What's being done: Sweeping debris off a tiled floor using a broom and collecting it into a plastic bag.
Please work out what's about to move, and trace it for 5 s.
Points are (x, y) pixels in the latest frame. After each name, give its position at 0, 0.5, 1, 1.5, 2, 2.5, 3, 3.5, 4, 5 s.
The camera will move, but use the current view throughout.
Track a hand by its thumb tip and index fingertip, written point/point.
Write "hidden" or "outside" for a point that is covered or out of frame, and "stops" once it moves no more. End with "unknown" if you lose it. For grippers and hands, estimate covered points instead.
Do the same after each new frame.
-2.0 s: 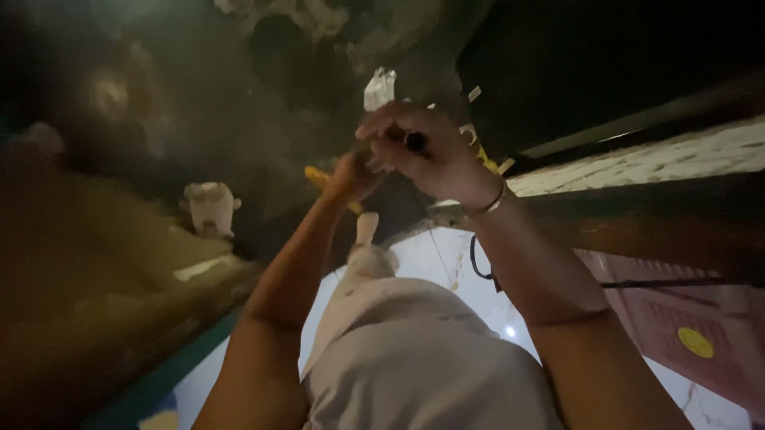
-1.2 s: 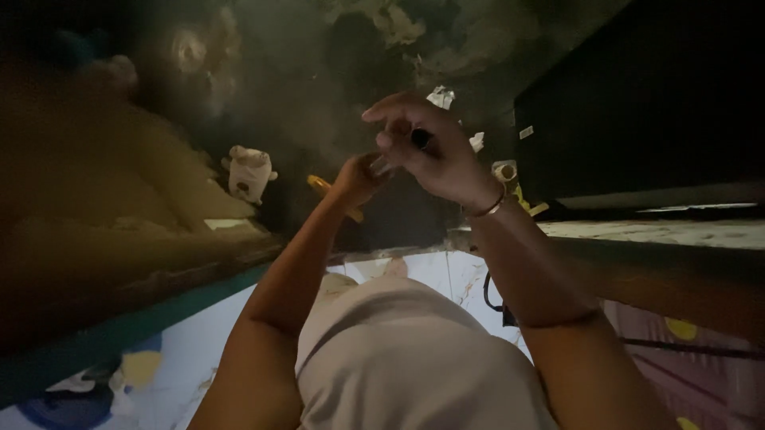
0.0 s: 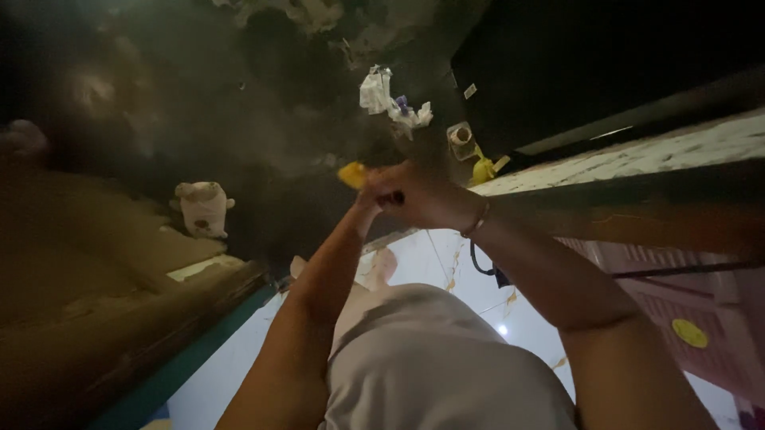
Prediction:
yellow broom with metal handle: (373, 188) (325, 184) (234, 64) (262, 8) outside outside outside outside outside (581, 10)
left hand: (404, 181)/(407, 173) (364, 173)/(364, 165) (305, 83)/(305, 53) (313, 47)/(324, 32) (290, 29)/(303, 23) outside outside outside outside outside
right hand: (377, 210)/(364, 205) (376, 173)/(365, 167) outside outside outside outside outside outside outside outside

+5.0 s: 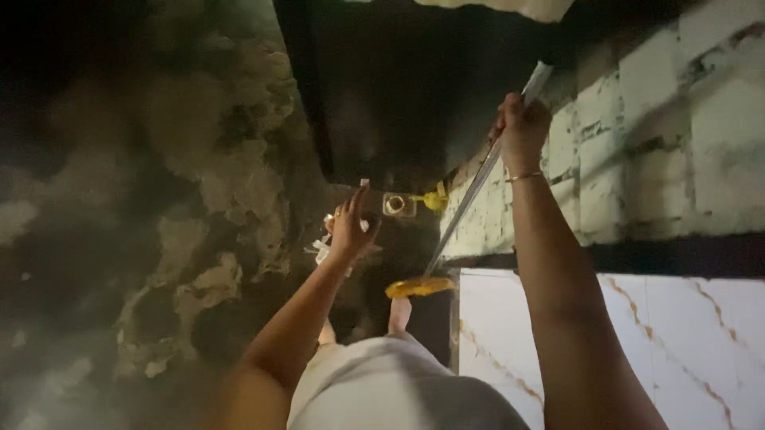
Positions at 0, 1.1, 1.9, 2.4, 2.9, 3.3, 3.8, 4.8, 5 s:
yellow broom with metal handle: (469, 197) (426, 246) stops
yellow plastic bag: (433, 201) (433, 201) (436, 197) (436, 194) (345, 209) (329, 232) (327, 222) (315, 235) (313, 236)
left hand: (381, 220)/(364, 184) (354, 239)/(345, 224) (345, 237)/(340, 220) (341, 234)/(333, 217) (322, 220)/(321, 212) (325, 229)/(325, 220) (310, 229)/(311, 226) (299, 234)/(297, 230) (296, 235)/(294, 229)
right hand: (512, 86)/(507, 112) (395, 215)/(396, 202) (423, 199)/(431, 198) (424, 197)/(435, 197) (351, 202)/(351, 199) (329, 225)/(327, 221) (338, 206)/(339, 205) (323, 221)/(324, 220) (320, 221)/(321, 221)

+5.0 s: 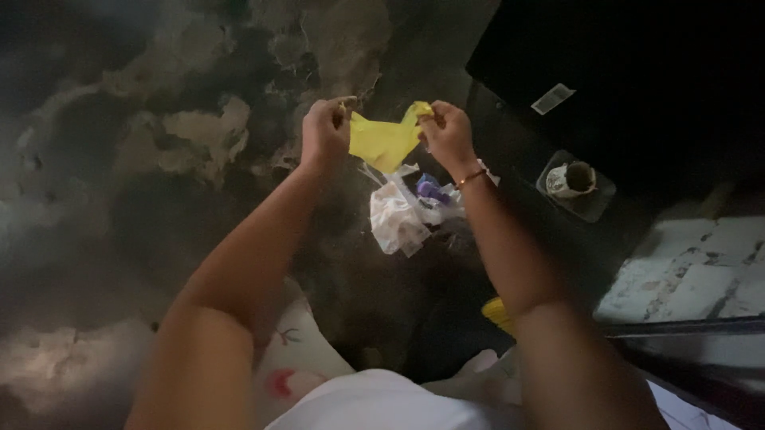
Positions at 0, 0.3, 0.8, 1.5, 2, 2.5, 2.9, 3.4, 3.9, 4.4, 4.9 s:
yellow plastic bag: (386, 139) (389, 139) (347, 150) (377, 145) (367, 150) (349, 152) (344, 139) (367, 154) (378, 156) (375, 148) (376, 143)
purple wrapper: (429, 188) (429, 188) (422, 189) (401, 85) hidden hidden hidden hidden hidden hidden hidden
clear plastic wrapper: (445, 213) (445, 213) (445, 213) (381, 184) (378, 185) (384, 177) (399, 175) (382, 119) (400, 107) hidden hidden
left hand: (348, 113)/(351, 98) (344, 127)/(340, 131) (342, 110)/(344, 95) (355, 126)/(346, 76) (352, 130)/(342, 73) (335, 124)/(315, 76) (325, 127)/(310, 82) (367, 139)/(359, 124) (362, 117)/(355, 78) (371, 132)/(350, 69) (352, 125)/(323, 73)
right hand: (416, 117)/(420, 120) (433, 110)/(432, 101) (424, 189)/(418, 184) (399, 94)/(407, 73) (380, 142)/(383, 138) (389, 202)/(398, 167) (415, 177)/(415, 174) (401, 118)/(388, 100) (422, 107)/(430, 90) (353, 167)/(353, 148) (439, 134)/(435, 139)

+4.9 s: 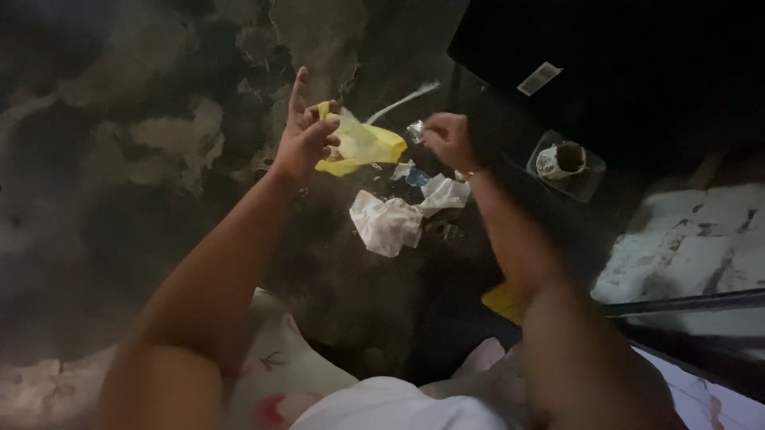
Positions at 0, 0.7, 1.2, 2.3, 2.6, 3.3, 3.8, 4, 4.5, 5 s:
yellow plastic bag: (361, 143) (365, 137) (387, 155) (337, 147) (328, 146) (341, 154) (368, 147) (371, 163) (358, 162) (328, 146)
large crumpled white paper: (386, 223) (386, 223) (386, 223) (399, 201) (391, 196) (422, 175) (354, 131) hidden hidden hidden
small crumpled white tissue: (467, 171) (467, 171) (467, 171) (433, 169) hidden hidden hidden hidden hidden hidden
left hand: (335, 126)/(299, 73) (342, 127)/(323, 86) (359, 142)/(343, 102) (307, 113)/(277, 73) (305, 112)/(276, 75) (318, 122)/(296, 89) (319, 108)/(313, 77) (322, 120)/(316, 88) (336, 123)/(328, 95) (295, 102)/(280, 76)
right hand: (425, 128)/(422, 133) (351, 162)/(348, 157) (372, 173)/(366, 173) (403, 192)/(411, 182) (363, 242)/(352, 203) (412, 148)/(420, 136) (335, 141)/(343, 122) (345, 156)/(337, 141) (358, 154)/(338, 143) (425, 220)/(438, 199)

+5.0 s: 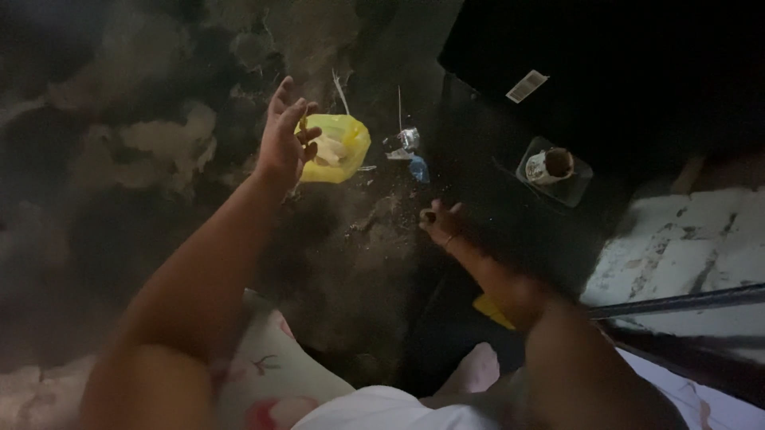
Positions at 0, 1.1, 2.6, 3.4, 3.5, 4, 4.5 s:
yellow plastic bag: (335, 147) (322, 139) (417, 157) (379, 146) (380, 147) (380, 148) (381, 142)
silver foil scrap: (409, 139) (408, 111) hidden hidden hidden hidden hidden
blue plastic scrap: (418, 170) (399, 142) hidden hidden hidden hidden hidden
thin clear plastic strip: hidden hidden (524, 150) (529, 177) (529, 179) (391, 104) (382, 115)
left hand: (304, 104)/(289, 79) (288, 108)/(272, 90) (377, 121)/(363, 97) (352, 102)/(332, 76) (349, 102)/(328, 76) (355, 99)/(336, 75) (345, 109)/(323, 81)
right hand: (424, 223)/(436, 203) (407, 153)/(400, 122) (353, 181)/(343, 175) (511, 170)/(518, 164) (506, 176)/(509, 170) (438, 98)/(435, 96) (353, 153)/(356, 136)

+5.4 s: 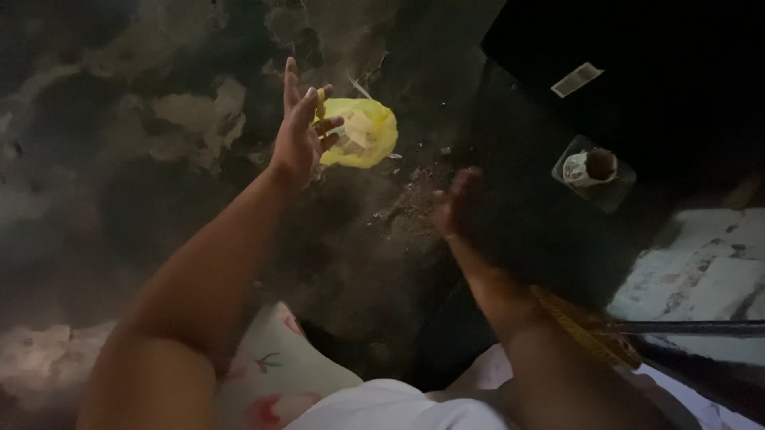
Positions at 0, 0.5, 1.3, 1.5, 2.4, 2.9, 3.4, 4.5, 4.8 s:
yellow plastic bag: (359, 131) (349, 136) (335, 139) (330, 139) (338, 127) (355, 138) (352, 131) (383, 151) (384, 148)
left hand: (312, 93)/(287, 63) (309, 96)/(282, 65) (281, 100)/(257, 70) (274, 100)/(251, 72) (291, 86)/(270, 63) (315, 92)/(298, 68) (319, 85)/(301, 60) (354, 116)/(333, 89) (363, 145)/(337, 87)
right hand: (426, 195)/(457, 169) (368, 241)/(364, 216) (365, 255)/(358, 217) (392, 215)/(404, 175) (474, 145)/(498, 128) (411, 210)/(419, 171) (408, 195)/(437, 149) (416, 179)/(423, 181) (413, 124)/(412, 119)

